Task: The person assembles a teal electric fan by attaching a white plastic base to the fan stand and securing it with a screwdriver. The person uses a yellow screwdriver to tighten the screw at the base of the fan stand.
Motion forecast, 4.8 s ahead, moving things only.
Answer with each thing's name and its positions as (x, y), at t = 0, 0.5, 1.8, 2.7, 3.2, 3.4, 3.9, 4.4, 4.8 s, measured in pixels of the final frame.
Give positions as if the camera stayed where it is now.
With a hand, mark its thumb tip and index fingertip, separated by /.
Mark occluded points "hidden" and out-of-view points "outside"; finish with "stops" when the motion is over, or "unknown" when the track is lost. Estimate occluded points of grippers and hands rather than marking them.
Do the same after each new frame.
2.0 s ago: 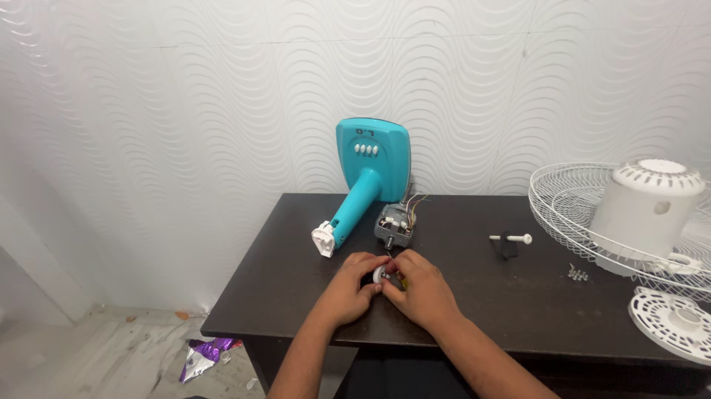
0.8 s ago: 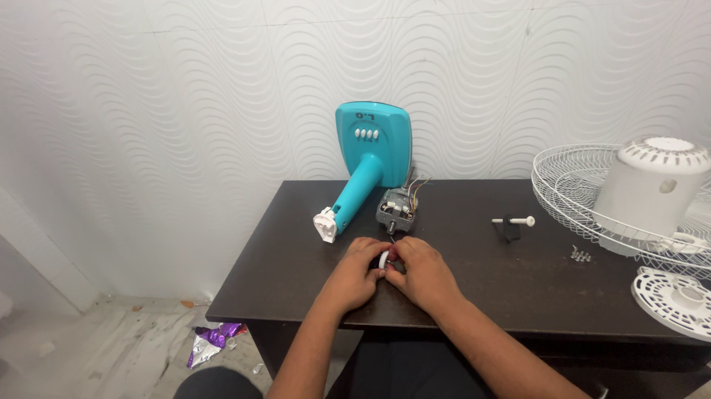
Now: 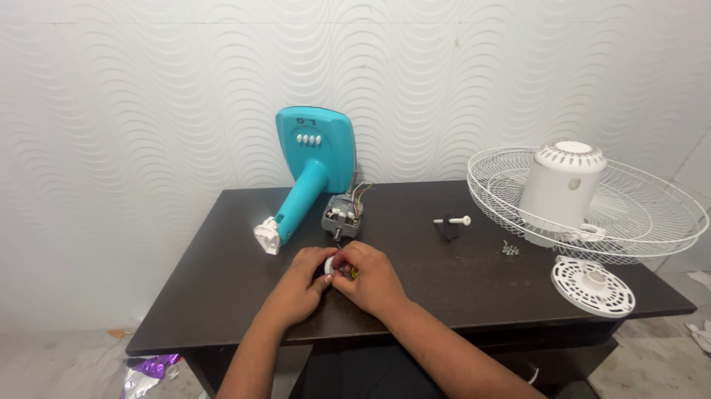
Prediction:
right hand: (333, 275)/(339, 265) (334, 275)/(339, 263) (345, 265)/(341, 260) (336, 268)/(338, 260) (336, 270)/(336, 258) (336, 269)/(337, 258) (333, 272)/(336, 260) (333, 265)/(336, 257) (335, 266)/(334, 255)

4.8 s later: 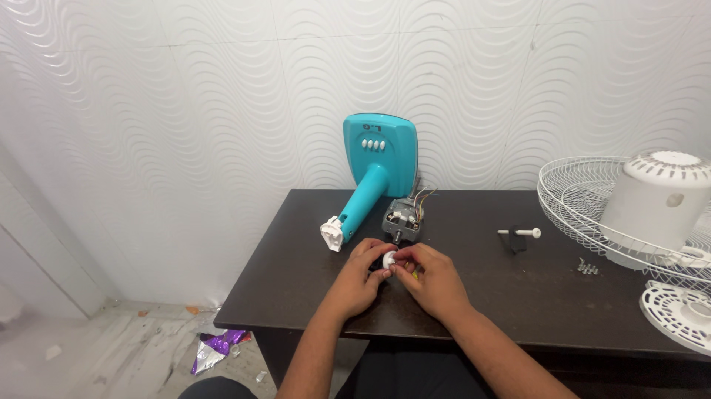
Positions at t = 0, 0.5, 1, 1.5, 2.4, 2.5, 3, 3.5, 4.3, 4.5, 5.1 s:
small metal screw: hidden hidden hidden hidden hidden hidden (565, 302) (573, 299) (593, 277) stops
left hand: (389, 272)/(394, 248) (390, 274)/(395, 249) (389, 277)/(396, 251) (385, 273)/(388, 249) (383, 265)/(382, 245) stops
right hand: (398, 268)/(397, 257) (392, 273)/(400, 261) (392, 273)/(404, 266) (409, 262)/(415, 258) (552, 299)/(562, 293) (554, 302)/(566, 291) (519, 337)/(540, 310) (512, 321)/(546, 305) (545, 300)/(562, 268) (607, 361)/(656, 216) (512, 217)/(557, 79)

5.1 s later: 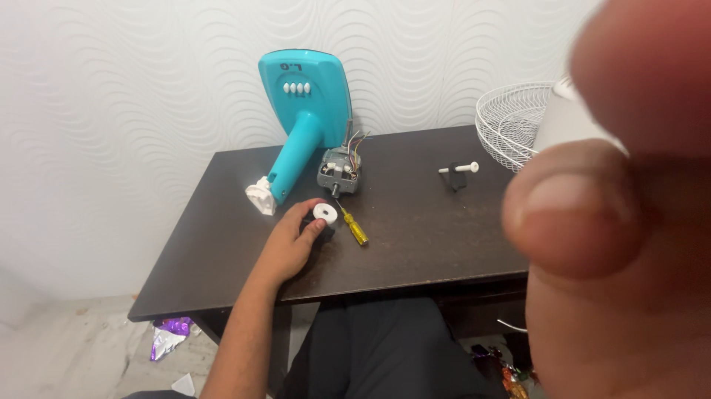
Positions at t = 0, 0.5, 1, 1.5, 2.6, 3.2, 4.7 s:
white plastic gear wheel: (325, 213) (324, 211) (279, 233) (332, 208) (320, 214) stops
black plastic gearbox housing: (321, 227) (320, 227) (277, 251) (333, 223) (327, 233) stops
left hand: (322, 222)/(321, 203) (320, 219)/(318, 200) (281, 242)/(279, 222) (335, 216)/(333, 199) (338, 240)/(326, 204) (332, 239)/(320, 201) (327, 234)/(326, 203)
right hand: (412, 128)/outside (370, 143)/outside (356, 157)/outside (315, 177)/outside (338, 235)/(334, 202) (339, 237)/(336, 202) (340, 236)/(340, 210)

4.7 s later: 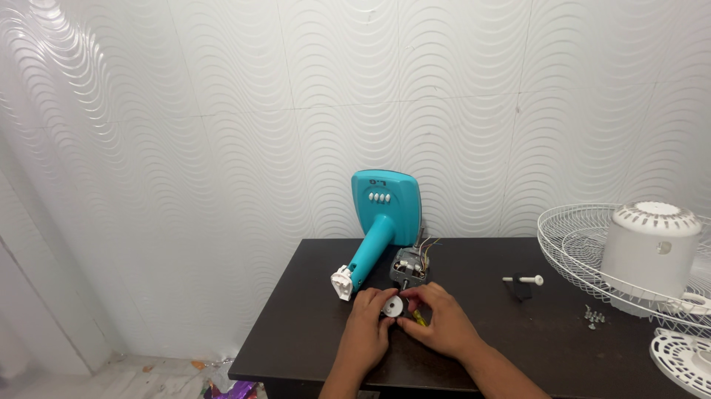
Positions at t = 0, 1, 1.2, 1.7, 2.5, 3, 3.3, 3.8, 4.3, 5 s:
white plastic gear wheel: (392, 306) (485, 304) (558, 342) (620, 341) stops
yellow screwdriver: (417, 315) (417, 315) (417, 315) (417, 315) (425, 308) (435, 305) (436, 306) (427, 313) (424, 313) (424, 281)
right hand: (403, 323)/(404, 298) (485, 316)/(489, 303) (563, 352)/(561, 331) (569, 357)/(596, 332) (436, 315)/(440, 311) (444, 306)/(441, 304) (441, 308)/(441, 304) (432, 316)/(432, 308) (429, 319)/(430, 309) (441, 302)/(433, 284)

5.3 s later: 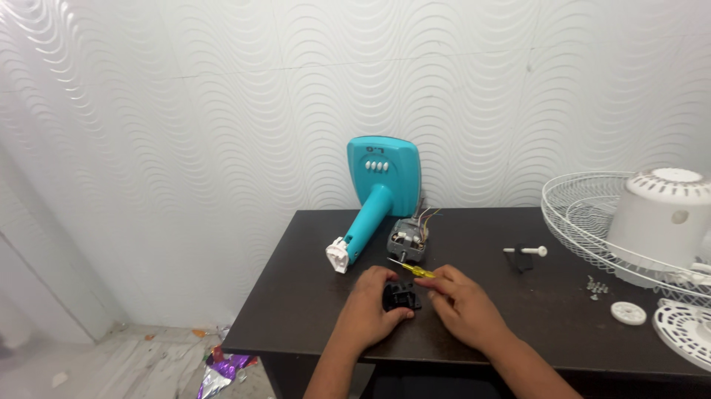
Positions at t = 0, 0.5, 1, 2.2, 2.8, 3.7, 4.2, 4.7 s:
black plastic gearbox housing: (400, 296) (425, 282) (444, 289) (545, 269) stops
yellow screwdriver: (417, 270) (433, 262) (444, 261) (491, 263) (481, 273) (489, 271) stops
grey metal fan motor: (407, 241) (407, 241) (407, 241) (407, 241) (407, 241) (411, 248) (411, 253) (414, 254)
left hand: (413, 314)/(393, 277) (407, 312)/(399, 268) (410, 324)/(417, 295) (411, 323)/(416, 294) (400, 299)/(390, 276) (412, 274)/(404, 227) (399, 278)/(407, 232) (403, 272)/(408, 232)
right hand: (432, 296)/(418, 281) (421, 296)/(429, 265) (442, 282)/(443, 274) (460, 284)/(488, 270) (459, 283)/(477, 264) (475, 261)/(477, 258) (473, 264)/(471, 253) (466, 264)/(463, 259)

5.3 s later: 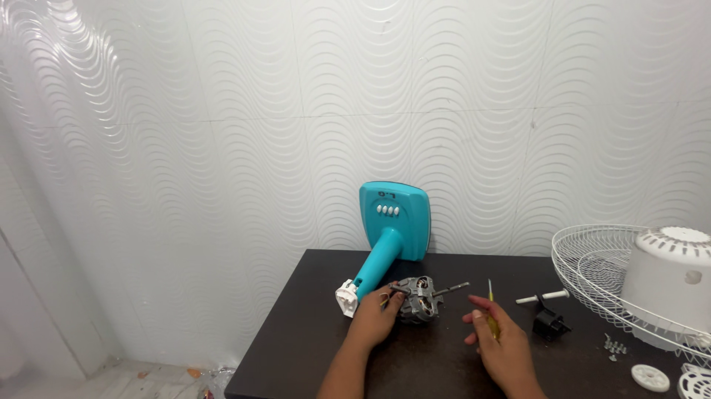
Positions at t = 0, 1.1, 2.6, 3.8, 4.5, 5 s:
yellow screwdriver: (492, 316) (477, 320) (472, 317) (491, 286) (504, 285) (522, 283)
grey metal fan motor: (417, 299) (414, 299) (442, 298) (457, 274) (451, 273) (448, 273)
left hand: (401, 297)/(400, 291) (388, 293)/(393, 299) (363, 285)/(336, 269) (361, 284)/(342, 282) (355, 281)/(335, 281) (360, 284)/(342, 285)
right hand: (476, 314)/(470, 301) (460, 319)/(461, 288) (463, 323)/(460, 317) (479, 297)/(474, 290) (490, 296)/(487, 287) (495, 291)/(502, 275)

